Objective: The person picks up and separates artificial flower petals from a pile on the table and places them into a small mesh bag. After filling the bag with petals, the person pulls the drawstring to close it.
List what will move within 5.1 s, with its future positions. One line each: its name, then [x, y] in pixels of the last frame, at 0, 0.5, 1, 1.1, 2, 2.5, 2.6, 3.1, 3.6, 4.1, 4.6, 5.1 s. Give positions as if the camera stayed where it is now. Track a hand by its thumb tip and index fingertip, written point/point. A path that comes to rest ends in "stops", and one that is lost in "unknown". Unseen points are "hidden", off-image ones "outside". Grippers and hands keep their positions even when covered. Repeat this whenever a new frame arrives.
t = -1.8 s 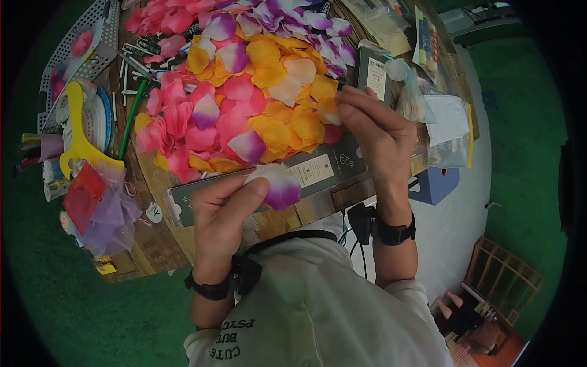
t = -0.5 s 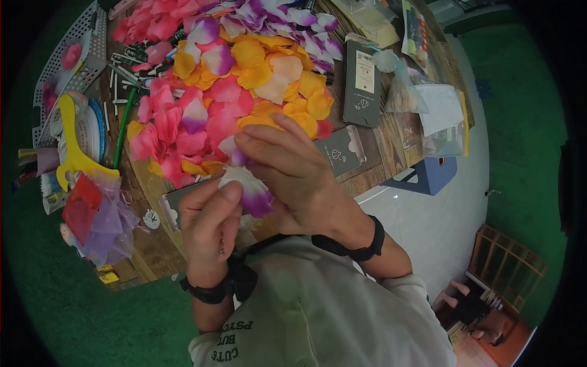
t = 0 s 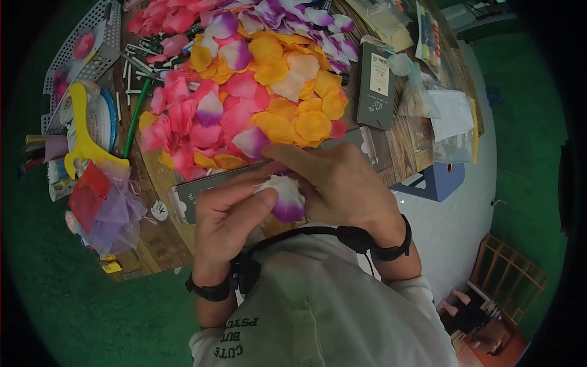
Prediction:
stack of purple-and-white petals: [284, 197] [245, 152] [258, 158] [264, 157] [271, 182] [278, 175] [281, 166] [270, 133] [262, 113] [267, 111] [243, 94] [252, 92]
purple-and-white petal: hidden [280, 155] [268, 150] [275, 151] hidden hidden hidden hidden hidden hidden hidden hidden
purple-and-white petal: hidden hidden hidden hidden hidden hidden hidden [329, 31] [337, 49] [290, 80] [259, 76] [275, 104]
left hand: [267, 197]/[273, 178] [229, 162]/[236, 145] [241, 173]/[249, 149] [243, 173]/[256, 153] [269, 186]/[270, 164] [271, 176]/[274, 159] [269, 170]/[272, 154] [259, 131]/[260, 119] [250, 112]/[253, 104] [253, 111]/[258, 90] [225, 94]/[234, 79] [240, 95]/[245, 84]
right hand: [306, 185]/[271, 154] [293, 166]/[286, 148] [276, 165]/[283, 138] [278, 161]/[288, 127] [285, 175]/[275, 161] [290, 164]/[285, 152] [299, 149]/[297, 135] [339, 60]/[332, 32] [349, 60]/[349, 45] [317, 84]/[308, 46] [285, 87]/[280, 63] [308, 89]/[299, 75]

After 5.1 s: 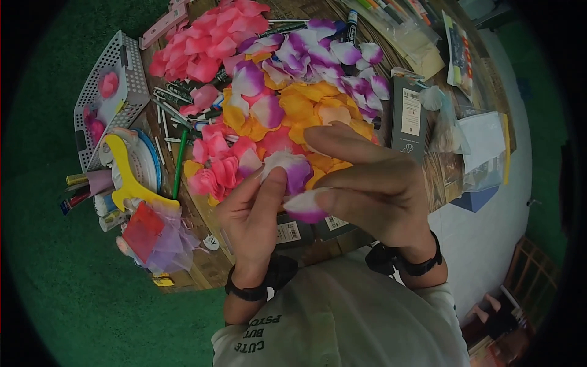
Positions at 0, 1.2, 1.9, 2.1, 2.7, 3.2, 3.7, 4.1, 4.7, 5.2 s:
stack of purple-and-white petals: [287, 172] [308, 185] [309, 184] [310, 183] [293, 183] [280, 185] [272, 186] [274, 181] [281, 184] [286, 191]
purple-and-white petal: hidden [363, 89] [358, 87] [356, 95] [290, 157] [283, 147] [307, 155] [284, 190] [279, 198] [284, 194]
left hand: [276, 177]/[279, 162] [306, 191]/[310, 173] [298, 189]/[301, 176] [300, 188]/[303, 174] [285, 188]/[284, 169] [269, 186]/[270, 169] [259, 186]/[265, 173] [272, 188]/[277, 175] [275, 193]/[285, 181] [281, 202]/[292, 189]
right hand: [334, 188]/[327, 172] [321, 179]/[313, 162] [373, 94]/[368, 81] [376, 100]/[368, 88] [317, 153]/[308, 137] [312, 162]/[311, 126] [321, 158]/[322, 126] [307, 183]/[308, 127] [303, 183]/[295, 141] [302, 186]/[303, 165]

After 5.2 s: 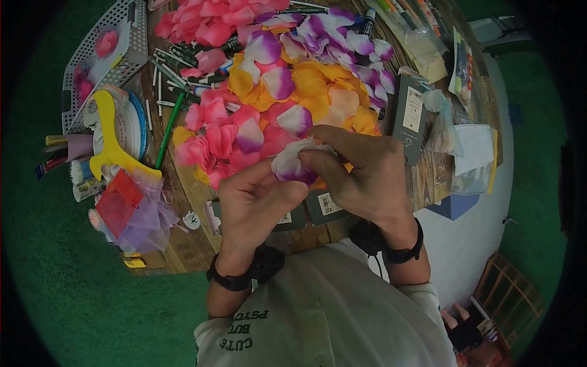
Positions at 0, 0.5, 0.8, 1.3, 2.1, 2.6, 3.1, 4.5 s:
stack of purple-and-white petals: [296, 161] [286, 161] [279, 159] [285, 171] [308, 197] [304, 185] [307, 182] [274, 188]
purple-and-white petal: [298, 161] [311, 152] [327, 147] [297, 213] hidden hidden hidden hidden
purple-and-white petal: [294, 120] [294, 120] [294, 120] [294, 120] [294, 120] [294, 120] [294, 120] [287, 156]
left hand: [291, 171]/[302, 160] [273, 166]/[283, 155] [266, 164]/[276, 152] [270, 176]/[281, 168] [289, 198]/[288, 170] [289, 189]/[286, 160] [294, 191]/[286, 165] [257, 194]/[262, 167]
right hand: [312, 158]/[317, 136] [325, 154]/[321, 135] [340, 147]/[335, 127] [323, 200]/[301, 146] [321, 190]/[316, 173] [321, 182]/[318, 160] [318, 189]/[315, 173] [300, 159]/[287, 141]

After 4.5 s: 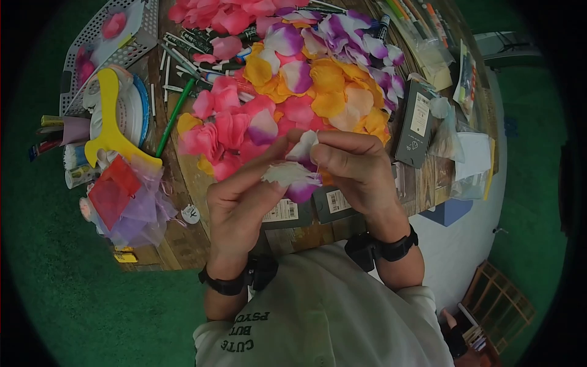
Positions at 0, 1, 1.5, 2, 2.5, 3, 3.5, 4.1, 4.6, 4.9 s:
stack of purple-and-white petals: [293, 180] [301, 175] [315, 184] [323, 193] [317, 185] [318, 189] [323, 180] [309, 182] [316, 188] [314, 187]
purple-and-white petal: [304, 149] [298, 164] hidden hidden hidden hidden hidden hidden hidden hidden
left hand: [275, 185]/[281, 157] [285, 178]/[294, 162] [301, 186]/[309, 171] [308, 186]/[307, 161] [296, 179]/[297, 157] [299, 184]/[301, 163] [313, 191]/[307, 157] [299, 195]/[296, 167] [306, 199]/[303, 174] [301, 191]/[303, 172]
right hand: [321, 151]/[307, 133] [330, 187]/[323, 169] [328, 177]/[327, 158] [328, 180]/[331, 158] [329, 187]/[325, 161] [325, 191]/[318, 162] [332, 185]/[328, 158] [328, 197]/[331, 173] [336, 196]/[332, 180] [334, 188]/[332, 174]

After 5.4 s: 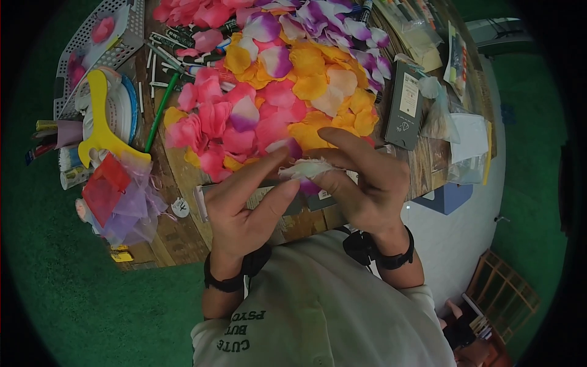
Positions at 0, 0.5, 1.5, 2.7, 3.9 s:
stack of purple-and-white petals: [307, 174] [308, 190] [302, 189] [304, 188] [295, 179]
left hand: [288, 181]/[281, 154] [282, 186]/[290, 165] [282, 196]/[284, 177] [281, 203]/[291, 185] [283, 178]/[285, 164]
right hand: [321, 172]/[322, 132] [320, 191]/[318, 166] [302, 199]/[306, 156] [317, 179]/[307, 149] [312, 182]/[308, 156]

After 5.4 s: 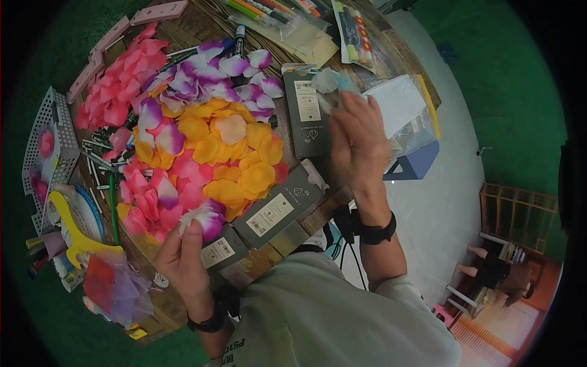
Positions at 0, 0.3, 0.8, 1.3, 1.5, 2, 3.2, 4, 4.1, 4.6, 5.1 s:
stack of purple-and-white petals: [204, 220] [202, 218] [199, 216] [195, 221] [194, 221] [197, 218] [205, 219] [199, 221] [198, 221] [206, 237] [199, 233]
pale peach petal: [233, 129] [233, 129] [233, 129] [232, 128] [235, 127] [250, 120] hidden hidden hidden hidden hidden
purple-and-white petal: [272, 87] [272, 87] [272, 87] [272, 87] [272, 87] [272, 87] [272, 87] [269, 87] [271, 84] [237, 184] [198, 204]
left hand: [189, 225]/[193, 216] [190, 223]/[195, 215] [189, 220]/[189, 211] [183, 226]/[182, 216] [182, 225]/[182, 215] [187, 222]/[186, 211] [195, 224]/[195, 212] [189, 227]/[188, 217] [188, 227]/[187, 216] [192, 234]/[194, 220] [195, 238]/[192, 225]
right hand: [334, 124]/[333, 113] [342, 90]/[339, 80] [315, 114]/[312, 96] [243, 128]/[247, 117] [245, 123]/[247, 118] [264, 118]/[263, 110] [303, 113]/[301, 98] [279, 91]/[273, 81] [282, 83]/[279, 75] [242, 176]/[217, 137] [211, 210]/[198, 175]

